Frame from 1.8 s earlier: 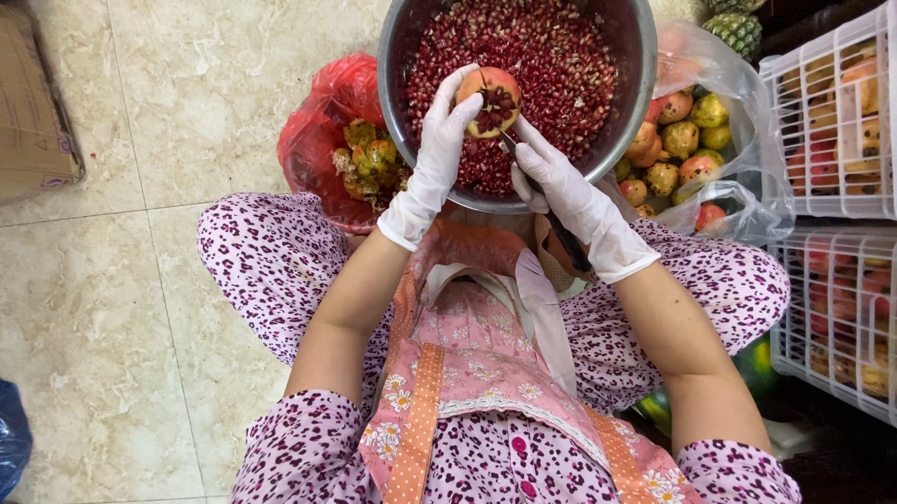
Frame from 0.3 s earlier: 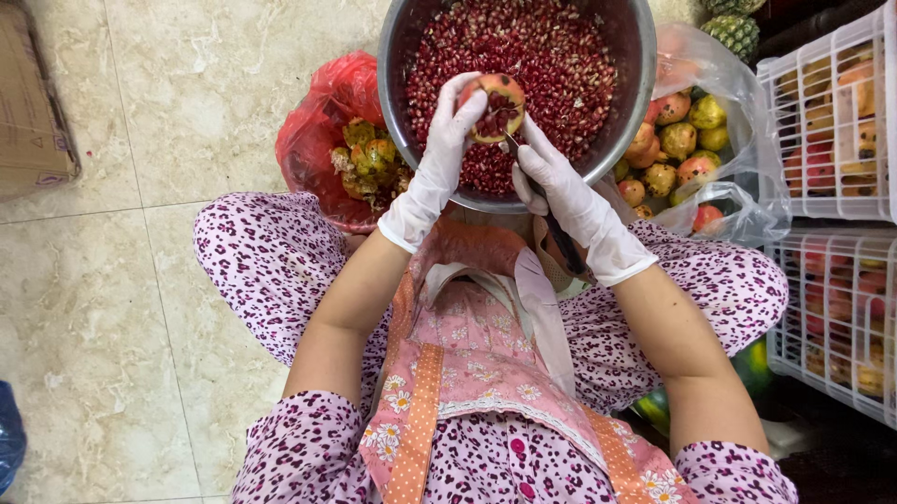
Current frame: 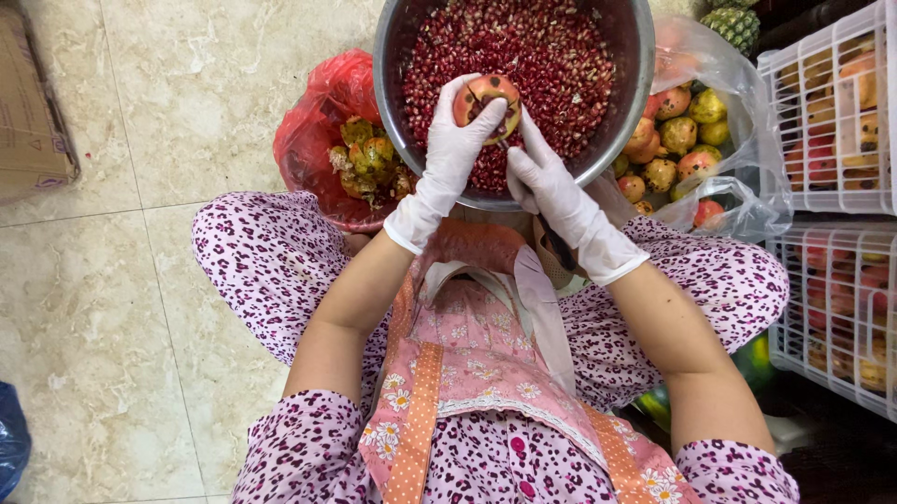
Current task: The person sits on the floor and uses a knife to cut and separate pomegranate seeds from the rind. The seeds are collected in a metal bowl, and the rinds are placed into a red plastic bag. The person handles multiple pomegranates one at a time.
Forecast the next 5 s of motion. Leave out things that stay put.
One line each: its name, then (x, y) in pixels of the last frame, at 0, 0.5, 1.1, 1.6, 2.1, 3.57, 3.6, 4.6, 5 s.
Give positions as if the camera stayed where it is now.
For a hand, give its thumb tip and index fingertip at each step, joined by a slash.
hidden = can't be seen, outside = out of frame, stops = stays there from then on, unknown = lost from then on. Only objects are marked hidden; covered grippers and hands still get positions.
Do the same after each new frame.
pomegranate: (486, 108) (477, 125) (502, 95) (497, 100) (474, 47) (486, 78) (482, 79) (490, 69) (493, 65)
black-handled knife: (537, 209) (537, 182) (519, 169) (535, 161) (548, 147) (488, 110) (502, 100) (501, 123) (536, 99)
left hand: (497, 102)/(478, 77) (460, 88)/(495, 128) (513, 95)/(483, 61) (478, 59)/(491, 90) (483, 83)/(456, 22) (463, 64)/(487, 57) (464, 64)/(487, 55) (473, 73)/(491, 63) (470, 64)/(486, 59)
right hand: (511, 154)/(516, 107) (507, 169)/(513, 108) (530, 57)/(496, 87) (506, 89)/(512, 112) (609, 38)/(557, 42) (499, 157)/(492, 155) (503, 154)/(496, 150) (504, 161)/(490, 164) (518, 148)/(504, 150)

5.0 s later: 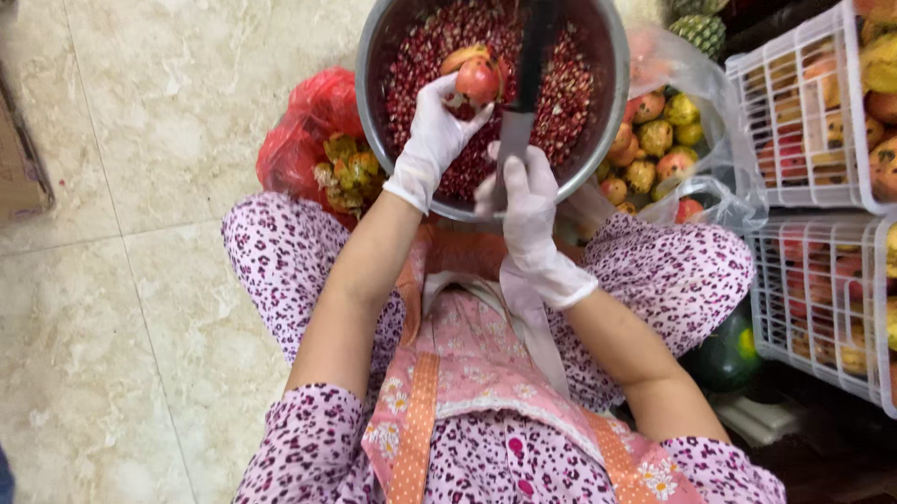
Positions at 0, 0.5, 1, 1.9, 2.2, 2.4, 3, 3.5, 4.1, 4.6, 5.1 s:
pomegranate: (474, 77) (471, 75) (463, 90) (472, 98) (473, 97) (474, 90) (475, 92) (476, 89) (479, 86) (472, 83) (464, 72)
black-handled knife: (519, 111) (523, 100) (506, 114) (472, 146) (491, 138) (485, 143) (488, 146) (495, 139) (499, 133) (502, 129) (509, 124)
left hand: (451, 77)/(466, 71) (457, 68)/(467, 70) (437, 67)/(463, 69) (444, 79)/(468, 76) (449, 86)/(470, 78) (455, 95)/(483, 89) (451, 87)/(475, 77) (471, 85)/(486, 72) (453, 63)/(470, 67) (472, 67)/(478, 73) (455, 83)/(463, 64)
right hand: (504, 159)/(489, 162) (520, 148)/(498, 149) (516, 154)/(496, 164) (487, 171)/(476, 181) (501, 171)/(491, 178) (499, 177)/(486, 182) (498, 185)/(483, 193) (505, 176)/(489, 185) (510, 170)/(492, 177) (518, 166)/(497, 175) (517, 158)/(500, 171)

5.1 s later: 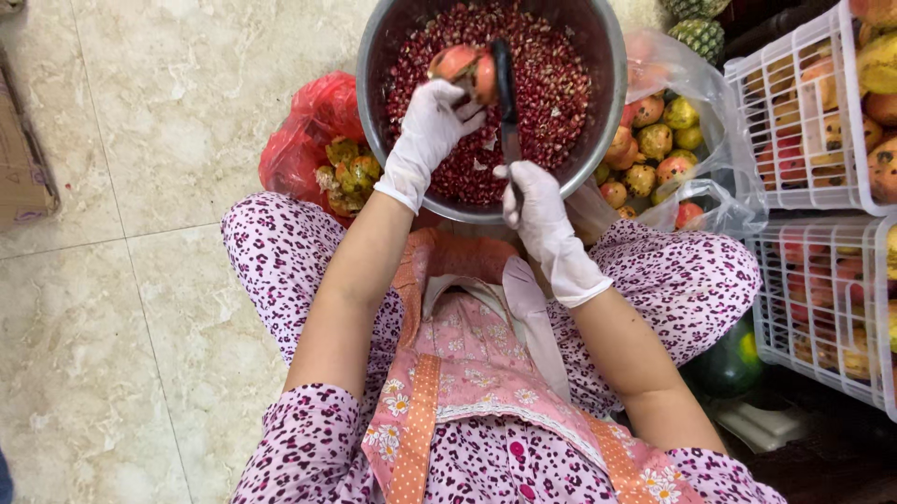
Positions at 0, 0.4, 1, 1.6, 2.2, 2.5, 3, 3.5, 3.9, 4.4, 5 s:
black-handled knife: (509, 126) (523, 128) (506, 136) (485, 136) (498, 124) (517, 112) (508, 125) (483, 140) (500, 123) (502, 130) (523, 129)
left hand: (455, 87)/(463, 68) (441, 74)/(459, 69) (452, 84)/(462, 71) (449, 92)/(464, 79) (448, 83)/(463, 70) (468, 69)/(475, 68) (451, 62)/(475, 59) (453, 83)/(469, 76) (449, 84)/(467, 75) (459, 91)/(472, 73) (462, 101)/(449, 72)
right hand: (517, 160)/(499, 173) (506, 163)/(492, 170) (492, 177)/(482, 177) (497, 177)/(483, 185) (514, 164)/(497, 174) (528, 156)/(507, 164) (514, 166)/(498, 177) (498, 175)/(486, 189) (501, 177)/(488, 185) (512, 168)/(498, 177) (538, 162)/(520, 168)

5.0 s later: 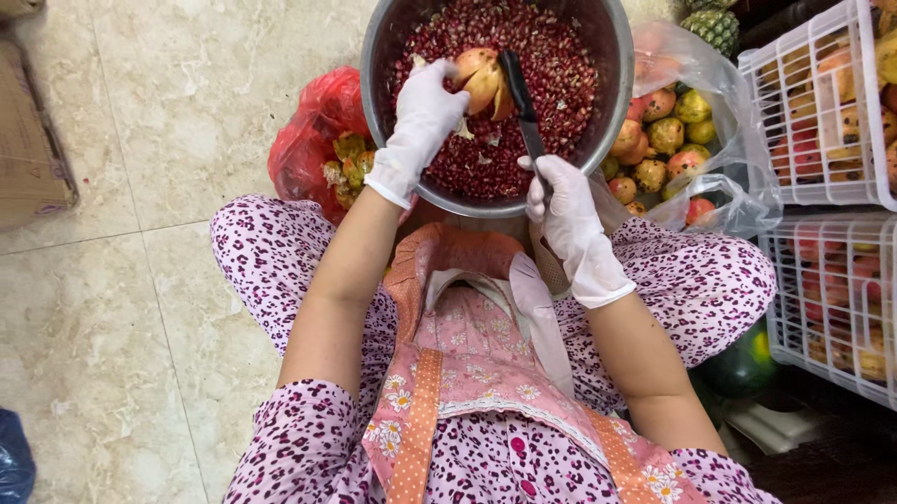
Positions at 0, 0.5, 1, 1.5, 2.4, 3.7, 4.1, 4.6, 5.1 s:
pomegranate: (481, 83) (477, 80) (465, 66) (471, 91) (456, 66) (480, 109) (473, 119) (471, 109) (476, 107)
black-handled knife: (528, 123) (501, 124) (545, 78) (624, 111) (616, 75) (539, 71) (536, 79) (542, 72) (523, 76)
left hand: (468, 95)/(456, 67) (448, 96)/(471, 4) (445, 77)/(434, 27) (466, 100)/(457, 70) (445, 59)/(430, 62) (488, 93)/(486, 84) (479, 95)/(489, 97) (465, 83)/(470, 83) (471, 86)/(469, 76)
right hand: (544, 157)/(526, 163) (520, 152)/(502, 161) (546, 135)/(528, 142) (541, 132)/(541, 124) (564, 128)/(562, 126) (508, 90)/(510, 84) (515, 95)/(513, 103) (508, 96)/(512, 84) (496, 111)/(512, 107)

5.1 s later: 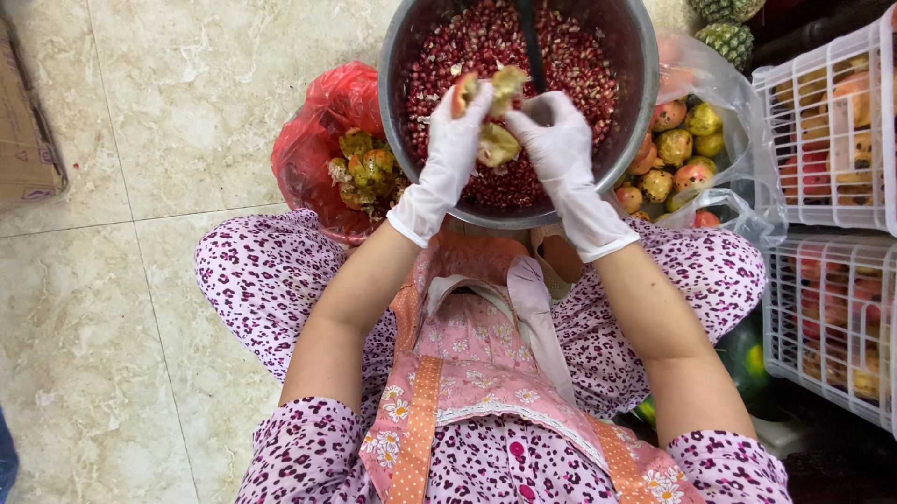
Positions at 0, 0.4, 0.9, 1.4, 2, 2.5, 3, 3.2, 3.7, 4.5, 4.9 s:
pomegranate: (489, 112) (499, 116) (486, 89) (484, 78) (491, 79) (478, 74) (487, 76) (490, 78) (492, 80) (482, 82) (509, 139)
black-handled knife: (540, 84) (532, 92) (542, 87) (637, 91) (589, 118) (583, 125) (563, 142) (547, 141) (580, 122) (609, 118) (611, 136)
left hand: (486, 91)/(483, 80) (502, 100)/(504, 84) (489, 94)/(486, 83) (482, 91)/(481, 86) (484, 93)/(478, 76) (473, 87)/(476, 76) (480, 91)/(480, 83) (481, 96)/(481, 84) (486, 93)/(486, 80) (476, 105)/(472, 82) (503, 104)/(521, 99)
right hand: (511, 119)/(526, 115) (511, 113)/(519, 108) (512, 123)/(518, 104) (577, 86)/(556, 78) (532, 114)/(529, 94) (525, 119)/(522, 98) (514, 127)/(513, 109) (511, 124)/(510, 106) (524, 116)/(524, 99) (535, 128)/(526, 114) (547, 118)/(541, 105)

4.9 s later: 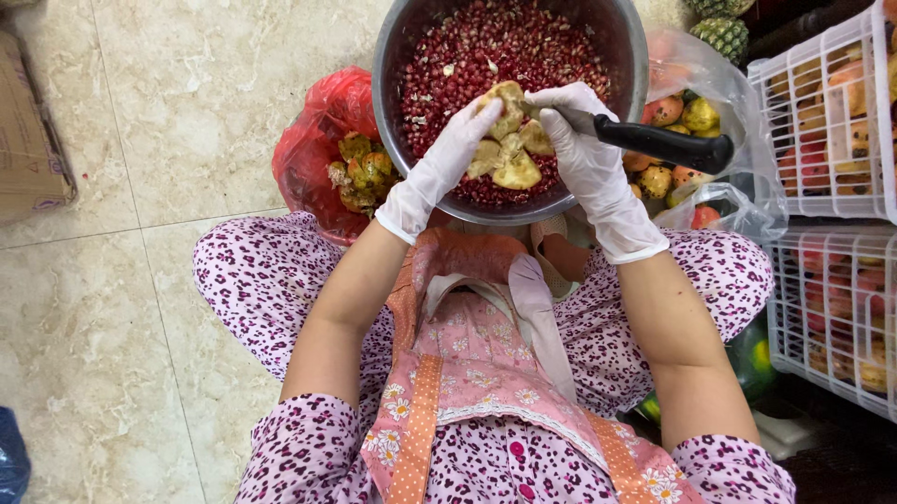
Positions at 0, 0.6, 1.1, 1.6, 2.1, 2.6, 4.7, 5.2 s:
pomegranate: (505, 137) (499, 155) (499, 170) (497, 173) (496, 184) (491, 186) hidden hidden
black-handled knife: (603, 129) (549, 172) (550, 157) (566, 135) (541, 145) (528, 149) (558, 290) hidden
left hand: (497, 103)/(515, 98) (488, 102)/(488, 150) (488, 116)/(477, 155) (485, 126)/(471, 160) (485, 136)/(472, 167) (479, 135)/(477, 175) (427, 191)/(442, 204) (433, 267)/(435, 268)
right hand: (539, 113)/(533, 101) (510, 154)/(503, 142) (509, 145)/(502, 134) (514, 149)/(505, 138) (504, 156)/(498, 148) (494, 153)/(492, 141) (539, 299)/(501, 262) (490, 312)/(472, 290)

